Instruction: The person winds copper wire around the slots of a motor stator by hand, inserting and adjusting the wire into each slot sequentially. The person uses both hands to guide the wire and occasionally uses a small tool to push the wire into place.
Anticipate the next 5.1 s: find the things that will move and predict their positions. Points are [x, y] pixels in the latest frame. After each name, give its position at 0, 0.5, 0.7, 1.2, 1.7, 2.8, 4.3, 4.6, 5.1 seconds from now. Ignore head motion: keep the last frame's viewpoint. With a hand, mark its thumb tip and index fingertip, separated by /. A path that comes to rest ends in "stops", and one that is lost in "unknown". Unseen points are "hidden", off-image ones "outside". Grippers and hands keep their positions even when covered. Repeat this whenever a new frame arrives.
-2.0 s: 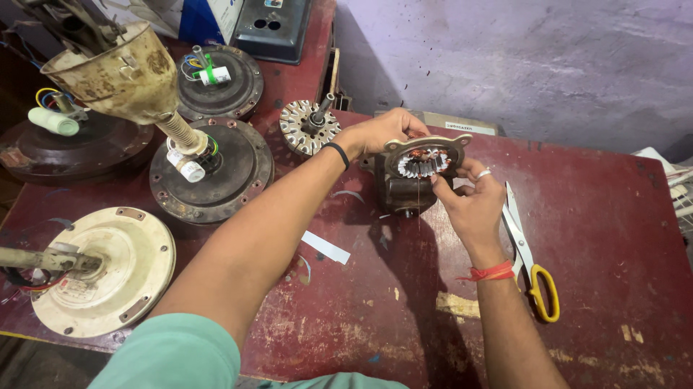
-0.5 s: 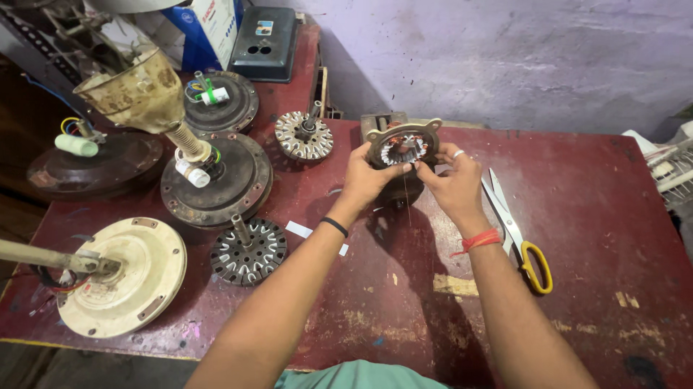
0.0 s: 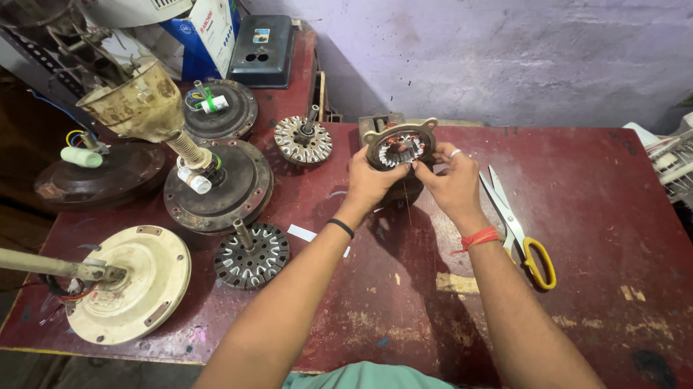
thin copper wire strand: [406, 197] [403, 196] [405, 193] [406, 188] [418, 176] hidden hidden hidden hidden
right hand: [417, 162]/[425, 148] [415, 164]/[427, 143] [415, 164]/[428, 144] [420, 179]/[421, 172] [423, 195]/[424, 184] [404, 167]/[396, 149] [404, 174]/[407, 164] [406, 176]/[409, 166] [414, 164]/[417, 165]

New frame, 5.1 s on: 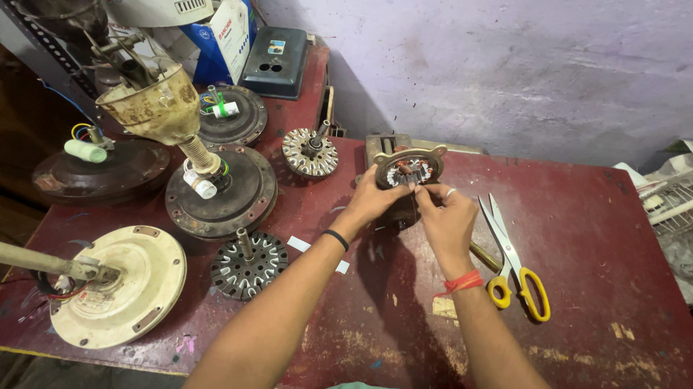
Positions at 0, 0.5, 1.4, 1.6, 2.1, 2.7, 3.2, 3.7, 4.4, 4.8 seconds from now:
left hand: [413, 187]/[404, 171] [415, 194]/[405, 166] [423, 217]/[419, 226] [416, 228]/[417, 236] [414, 238]/[413, 245] [417, 245]/[413, 251] [402, 227]/[381, 224] [409, 191]/[401, 171] stops
right hand: [420, 187]/[422, 188] [418, 190]/[434, 150] [420, 193]/[415, 172] [420, 193]/[415, 175] [419, 194]/[414, 177] [413, 194]/[411, 176] [414, 192]/[412, 173] [417, 194]/[417, 172] [421, 191]/[420, 177] [421, 193]/[420, 181]

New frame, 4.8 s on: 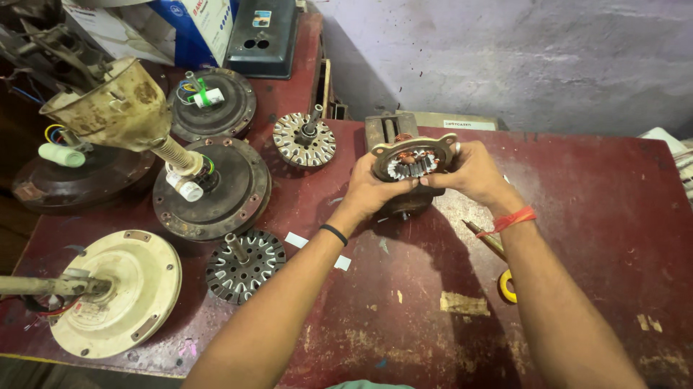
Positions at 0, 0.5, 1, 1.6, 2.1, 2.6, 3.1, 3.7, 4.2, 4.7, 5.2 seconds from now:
thin copper wire strand: [418, 192] [430, 188] [424, 192] [437, 179] hidden hidden hidden hidden hidden hidden hidden
left hand: [415, 183]/[408, 158] [413, 178]/[408, 163] [413, 178]/[411, 161] [416, 181]/[415, 157] [410, 178]/[405, 160] [415, 175]/[411, 161] [416, 165]/[411, 157] [413, 159]/[407, 154] [415, 157]/[407, 152] [400, 170]/[408, 160] [400, 174]/[414, 155]
right hand: [427, 180]/[426, 166] [437, 188]/[444, 174] [421, 204]/[423, 195] [450, 181]/[452, 172] [417, 178]/[415, 160] [426, 188]/[416, 158] [459, 185]/[441, 182] [427, 172]/[429, 173] [408, 204]/[416, 198] [418, 186]/[422, 184] [410, 189]/[417, 189]

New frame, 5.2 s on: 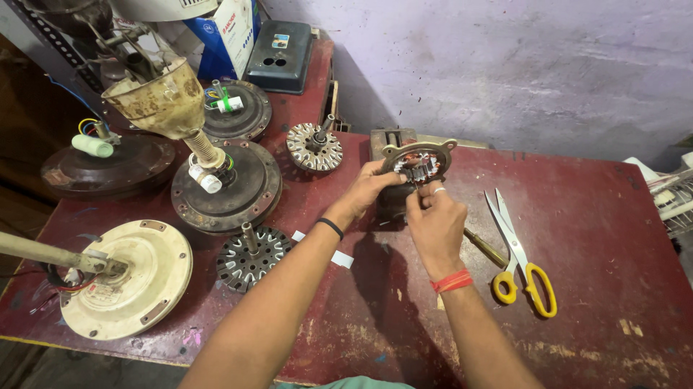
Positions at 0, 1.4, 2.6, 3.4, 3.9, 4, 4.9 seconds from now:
thin copper wire strand: hidden [420, 202] [424, 207] [422, 216] [425, 220] [425, 220] [419, 213]
left hand: [402, 179]/[415, 163] [416, 185]/[415, 166] stops
right hand: [412, 192]/[417, 193] [426, 182]/[437, 169] [422, 189]/[422, 143] [425, 189]/[431, 162] [424, 185]/[425, 159] [424, 184]/[425, 159] [428, 190]/[427, 161]

